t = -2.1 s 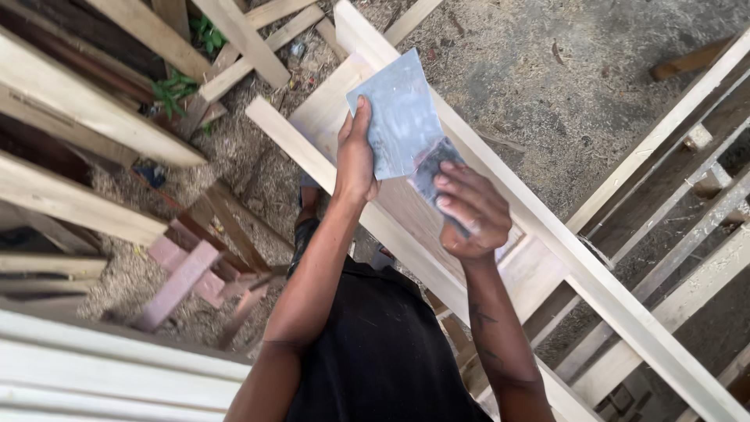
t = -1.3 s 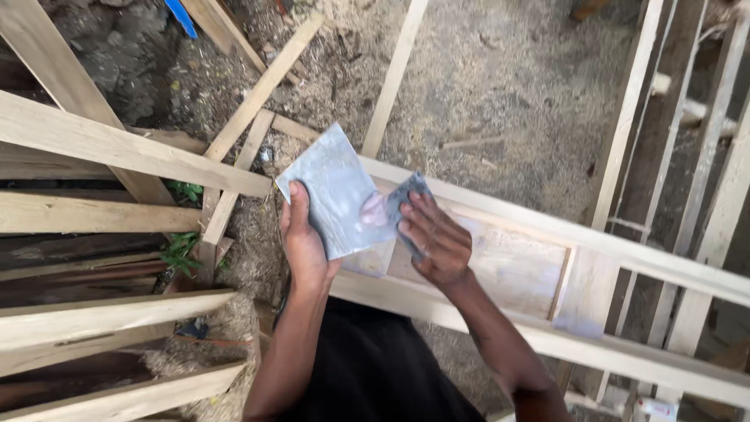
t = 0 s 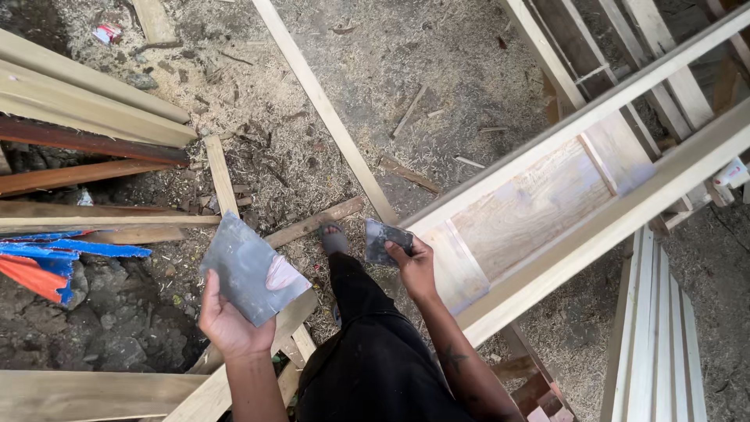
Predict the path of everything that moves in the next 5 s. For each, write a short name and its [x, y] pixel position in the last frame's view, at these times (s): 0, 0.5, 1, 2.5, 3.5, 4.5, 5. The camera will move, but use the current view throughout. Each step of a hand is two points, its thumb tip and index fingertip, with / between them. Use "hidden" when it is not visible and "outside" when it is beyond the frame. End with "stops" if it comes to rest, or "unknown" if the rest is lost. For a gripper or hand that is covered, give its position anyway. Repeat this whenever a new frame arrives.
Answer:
large square metal putty plate: [252, 270] [159, 72] outside outside outside outside outside
small rectangular metal scraper: [388, 243] [351, 114] [326, 42] outside outside outside outside
left hand: [207, 273]/[223, 247] [112, 61]/[132, 55] outside outside outside outside outside
right hand: [388, 243]/[385, 235] [351, 114]/[350, 111] [324, 44]/[329, 37] outside outside outside outside

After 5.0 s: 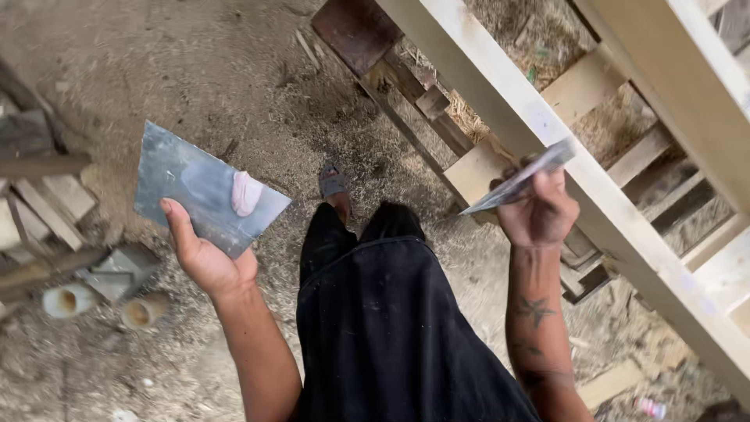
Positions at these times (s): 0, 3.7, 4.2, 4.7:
large square metal putty plate: [205, 191] hidden hidden outside
small rectangular metal scraper: [519, 178] [634, 72] [635, 65] [662, 72]
right hand: [538, 188]/[542, 173] [670, 80]/[644, 72] [661, 70]/[643, 66] [693, 76]/[649, 67]

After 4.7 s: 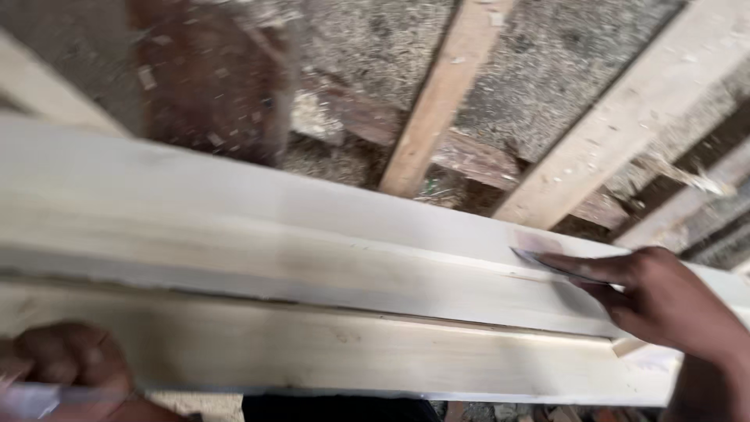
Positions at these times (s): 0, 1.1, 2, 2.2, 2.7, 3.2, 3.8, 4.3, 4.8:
large square metal putty plate: [41, 402] [5, 407] outside outside outside outside outside hidden hidden
small rectangular metal scraper: [562, 268] outside outside outside outside outside outside hidden outside
right hand: [600, 287]/[548, 255] outside outside outside outside outside outside unknown

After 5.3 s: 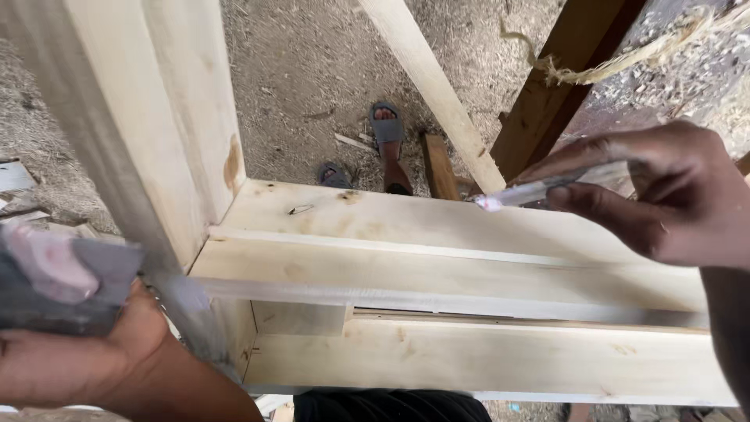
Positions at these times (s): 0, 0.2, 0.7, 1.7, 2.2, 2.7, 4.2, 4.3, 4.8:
large square metal putty plate: [41, 281] [50, 304] [74, 358] [73, 361] [82, 365] [91, 356] [50, 358] [48, 358] [73, 352]
small rectangular metal scraper: [551, 185] [469, 188] [362, 161] [365, 162] [356, 176] [313, 185] [290, 161] [284, 166] [277, 186]
left hand: outside/[19, 273] [50, 293]/[50, 285] [75, 337]/[72, 329] [64, 336]/[67, 322] [58, 347]/[65, 329] [61, 363]/[78, 337] [94, 348]/[1, 362] [101, 342]/[7, 358] [25, 372]/[56, 325]
right hand: [567, 197]/[533, 188] [492, 190]/[459, 187] [377, 165]/[360, 159] [388, 161]/[368, 155] [377, 177]/[363, 166] [350, 177]/[312, 176] [320, 164]/[317, 169] [316, 165]/[320, 176] [306, 199]/[272, 180]

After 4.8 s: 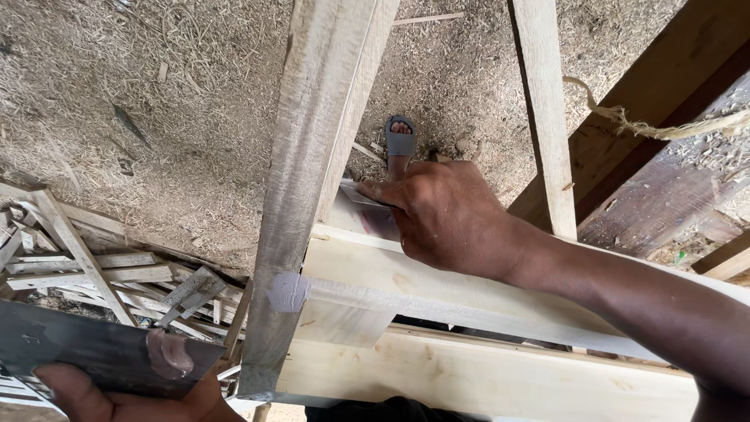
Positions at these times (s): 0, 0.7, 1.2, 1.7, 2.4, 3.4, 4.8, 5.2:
large square metal putty plate: [100, 349] [84, 359] [78, 363] [84, 364] [78, 374] outside outside outside
small rectangular metal scraper: [366, 195] [430, 145] [462, 194] [430, 221] [468, 158] [516, 403] outside [369, 291]
left hand: [52, 370]/[77, 316] [51, 355]/[52, 320] [78, 349]/[87, 318] [64, 353]/[87, 320] [55, 353]/[96, 318] outside outside outside
right hand: [394, 212]/[361, 187] [452, 162]/[431, 159] [480, 203]/[448, 183] [471, 247]/[430, 208] [493, 172]/[466, 155] [514, 396]/[506, 417] outside [397, 303]/[373, 290]

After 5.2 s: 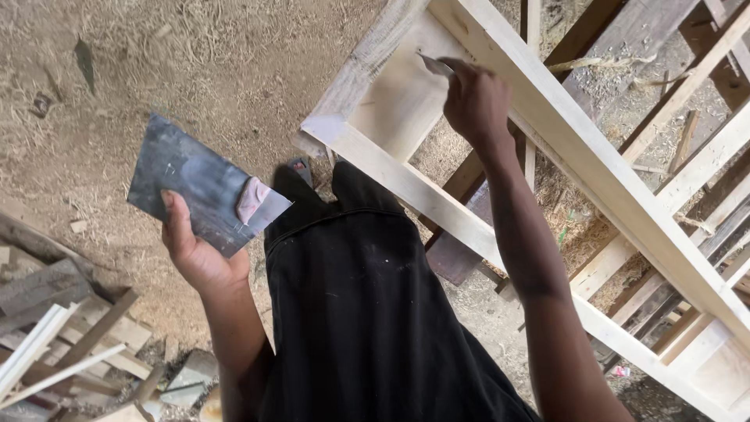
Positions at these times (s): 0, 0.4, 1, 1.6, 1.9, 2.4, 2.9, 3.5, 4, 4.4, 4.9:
large square metal putty plate: [203, 186] [244, 192] [246, 139] [312, 129] [323, 158] [293, 165] [324, 141] [347, 131] [281, 135] [233, 164] [230, 175]
small rectangular metal scraper: [437, 64] [421, 58] [427, 95] [408, 187] [426, 182] [471, 145] [455, 150] [436, 185] [427, 181] [391, 105] [380, 103]
left hand: [169, 201]/[177, 173] [215, 200]/[218, 177] [220, 152]/[223, 128] [290, 146]/[299, 120] [303, 173]/[308, 143] [279, 185]/[281, 158] [312, 155]/[326, 178] [342, 146]/[351, 146] [272, 161]/[254, 142] [213, 185]/[194, 155] [209, 194]/[197, 173]
right hand: [456, 75]/[440, 64] [438, 64]/[419, 50] [449, 107]/[424, 97] [408, 221]/[405, 208] [414, 214]/[419, 197] [461, 147]/[459, 140] [446, 174]/[437, 162] [442, 212]/[418, 213] [449, 185]/[441, 193] [396, 106]/[394, 99] [381, 104]/[383, 100]

